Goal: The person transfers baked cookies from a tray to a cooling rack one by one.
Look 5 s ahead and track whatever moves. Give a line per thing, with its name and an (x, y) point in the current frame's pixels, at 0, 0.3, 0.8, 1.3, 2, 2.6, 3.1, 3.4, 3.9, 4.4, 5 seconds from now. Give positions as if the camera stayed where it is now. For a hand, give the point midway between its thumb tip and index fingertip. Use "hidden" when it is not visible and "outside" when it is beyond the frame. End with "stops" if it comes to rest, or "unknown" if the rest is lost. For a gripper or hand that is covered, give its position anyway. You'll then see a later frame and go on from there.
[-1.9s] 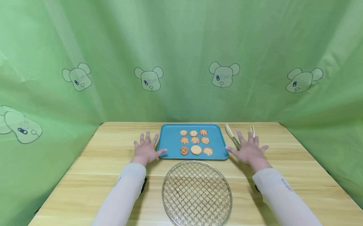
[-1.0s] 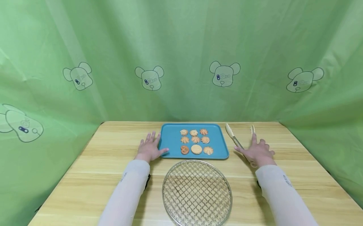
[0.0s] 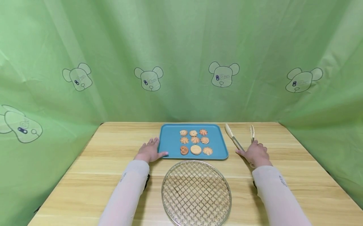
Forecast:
metal tongs with cream tips: (235, 141) (235, 141) (236, 141) (239, 138) (238, 134) (238, 133) (237, 137) (234, 141) (228, 148) (229, 153) (229, 154)
right hand: (253, 146) (254, 147) (255, 151) (258, 145) (255, 135) (253, 131) (252, 135) (247, 137) (240, 142) (240, 147) (239, 149)

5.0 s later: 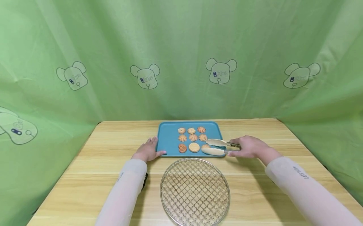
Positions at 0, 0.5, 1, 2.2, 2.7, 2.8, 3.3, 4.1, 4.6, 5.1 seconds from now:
metal tongs with cream tips: (227, 151) (227, 151) (227, 152) (226, 156) (225, 168) (224, 170) (223, 183) (225, 197) (227, 202) (227, 201)
golden flower-shaped cookie: (205, 148) (205, 148) (206, 147) (199, 150) (195, 162) (194, 165) (191, 181) (192, 201) (195, 209) (195, 210)
right hand: (237, 147) (237, 147) (237, 147) (236, 152) (234, 162) (234, 164) (231, 176) (232, 188) (232, 194) (232, 192)

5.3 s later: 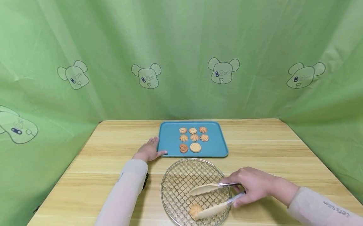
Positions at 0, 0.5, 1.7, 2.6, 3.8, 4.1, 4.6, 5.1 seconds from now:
metal tongs with cream tips: (229, 202) (226, 191) (221, 161) (219, 149) (219, 147) (219, 147) (222, 147) (226, 148)
right hand: (234, 192) (232, 180) (233, 152) (234, 142) (231, 143) (231, 143) (235, 143) (238, 144)

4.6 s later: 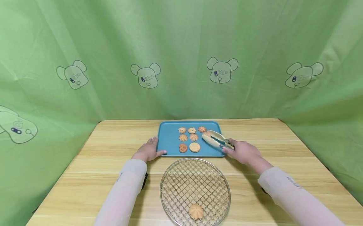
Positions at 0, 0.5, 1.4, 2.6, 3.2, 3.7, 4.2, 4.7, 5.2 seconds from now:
metal tongs with cream tips: (221, 147) (225, 147) (221, 161) (210, 182) (210, 192) (209, 194) (209, 194) (207, 189) (205, 183)
round swirl cookie: (206, 134) (206, 135) (196, 152) (179, 180) (178, 196) (177, 200) (180, 203) stops
right hand: (234, 143) (237, 144) (231, 157) (219, 176) (216, 185) (216, 186) (216, 186) (215, 179) (214, 171)

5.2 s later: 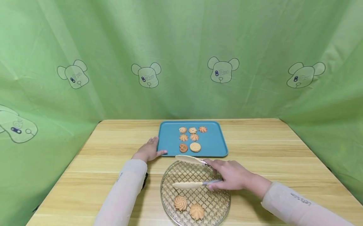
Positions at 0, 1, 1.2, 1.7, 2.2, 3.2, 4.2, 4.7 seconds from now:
metal tongs with cream tips: (205, 183) (206, 166) (207, 160) (209, 149) (210, 142) (212, 139) stops
right hand: (214, 171) (220, 156) (223, 151) (226, 142) (227, 137) stops

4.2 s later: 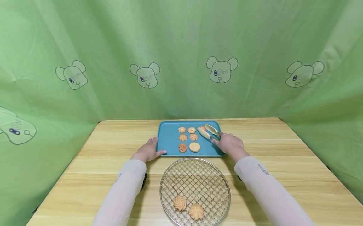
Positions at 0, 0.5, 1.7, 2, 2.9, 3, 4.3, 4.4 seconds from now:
metal tongs with cream tips: (212, 139) (213, 138) (226, 145) (222, 151) (210, 166) (209, 167) (199, 185) (199, 185)
orange flower-shaped cookie: (202, 129) (203, 128) (207, 132) (200, 138) (185, 153) (183, 156) (170, 182) (170, 182)
right hand: (224, 136) (226, 135) (237, 142) (234, 148) (222, 161) (220, 163) (210, 179) (210, 180)

